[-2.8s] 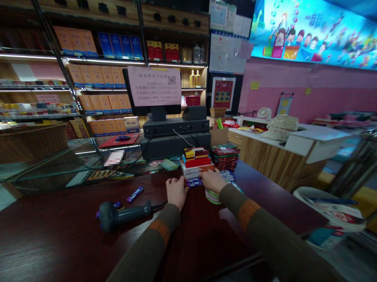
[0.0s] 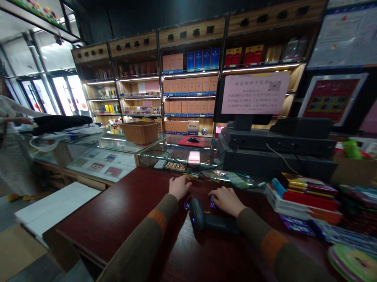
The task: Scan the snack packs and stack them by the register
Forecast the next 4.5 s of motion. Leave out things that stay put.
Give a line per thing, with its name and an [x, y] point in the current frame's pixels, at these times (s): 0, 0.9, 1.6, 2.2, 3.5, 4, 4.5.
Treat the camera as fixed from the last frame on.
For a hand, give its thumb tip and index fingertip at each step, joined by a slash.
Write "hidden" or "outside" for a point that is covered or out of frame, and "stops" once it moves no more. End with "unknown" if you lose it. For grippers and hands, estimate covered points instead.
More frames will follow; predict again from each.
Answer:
black handheld barcode scanner: [210, 219] [210, 219] [210, 219] [210, 219] [210, 219] [206, 218] [208, 211]
small purple snack pack: [213, 201] [198, 189] [191, 184] stops
left hand: [190, 183]/[190, 182] [194, 192]/[195, 184] [185, 187]/[184, 183] [180, 187]/[183, 184] stops
right hand: [214, 197]/[209, 197] [204, 191]/[195, 176] [212, 191]/[205, 183] [207, 189]/[203, 185] [210, 196]/[205, 191] [212, 232]/[206, 212] [214, 222]/[209, 205]

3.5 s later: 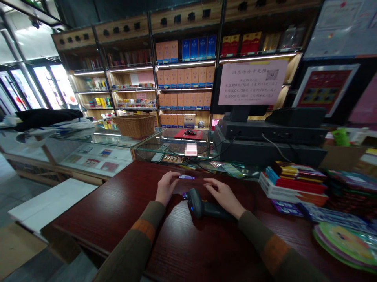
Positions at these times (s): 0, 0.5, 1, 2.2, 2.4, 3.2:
black handheld barcode scanner: [206, 208] [204, 206] [206, 200] [204, 205] [207, 207] [206, 208]
right hand: [207, 186]/[203, 181] [210, 219]/[204, 200] [211, 210]/[207, 194] [210, 216]/[204, 200] [213, 220]/[207, 199] [208, 191]/[203, 177]

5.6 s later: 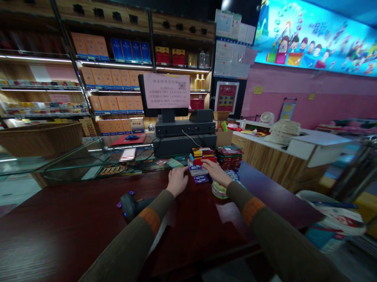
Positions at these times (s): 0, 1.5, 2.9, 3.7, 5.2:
small purple snack pack: [196, 168] [200, 176] [195, 177] stops
small purple snack pack: [120, 204] [120, 204] [120, 204] [120, 204] [127, 194]
right hand: [203, 164]/[199, 162] [206, 171]/[204, 171] [192, 171]/[189, 171] [156, 180]/[152, 181] [137, 187]/[132, 188]

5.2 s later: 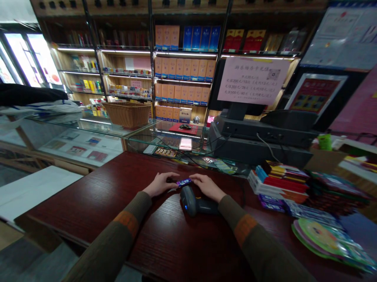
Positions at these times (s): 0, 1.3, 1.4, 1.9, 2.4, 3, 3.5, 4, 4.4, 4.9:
black handheld barcode scanner: [198, 204] [198, 204] [198, 204] [198, 204] [199, 204] [202, 195] [200, 197] [197, 202] [198, 203] [200, 203]
small purple snack pack: [184, 183] [191, 172] [191, 172] [186, 170] [181, 169] [178, 168] [178, 167] [178, 167] [178, 167] [182, 169]
left hand: [179, 187]/[180, 177] [184, 172]/[187, 168] [184, 172]/[187, 167] [181, 171]/[181, 170] [175, 170]/[175, 170] [172, 170]/[172, 169] [173, 170]/[172, 170] [173, 169]/[172, 168] [173, 169]/[173, 169] [176, 170]/[177, 170]
right hand: [194, 180]/[188, 178] [201, 178]/[196, 170] [201, 178]/[196, 169] [203, 182]/[199, 173] [206, 219]/[200, 189] [209, 206]/[203, 190] [208, 207]/[201, 193] [206, 213]/[198, 194] [201, 206]/[198, 190] [195, 176]/[192, 165]

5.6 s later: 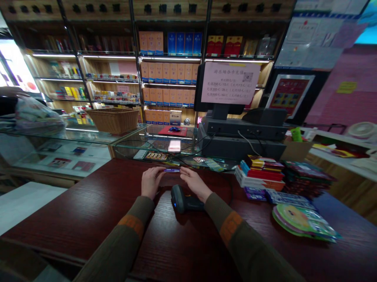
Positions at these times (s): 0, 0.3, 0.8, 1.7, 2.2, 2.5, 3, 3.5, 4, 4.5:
small purple snack pack: [172, 170] [175, 169] [184, 165] [227, 168] [251, 179] [258, 190] stops
left hand: [164, 172]/[165, 170] [166, 172]/[169, 167] [174, 170]/[177, 161] [219, 176]/[223, 166] [245, 188]/[249, 177] [250, 194]/[253, 183] [251, 200]/[254, 190] [253, 201]/[254, 189] [253, 199]/[253, 187] [243, 191]/[246, 184]
right hand: [180, 176]/[178, 166] [184, 175]/[181, 164] [196, 171]/[194, 160] [245, 174]/[240, 163] [270, 181]/[263, 173] unknown

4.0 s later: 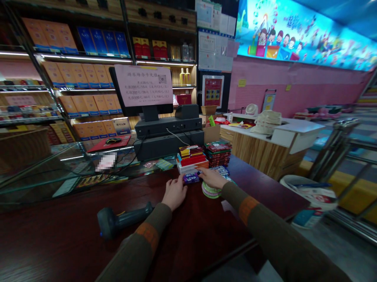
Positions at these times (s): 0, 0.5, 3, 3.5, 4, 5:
left hand: [185, 186]/[185, 175] [174, 184]/[177, 175] [96, 159]/[101, 160] [95, 160]/[100, 161] [58, 186]/[74, 191] [117, 174]/[122, 179]

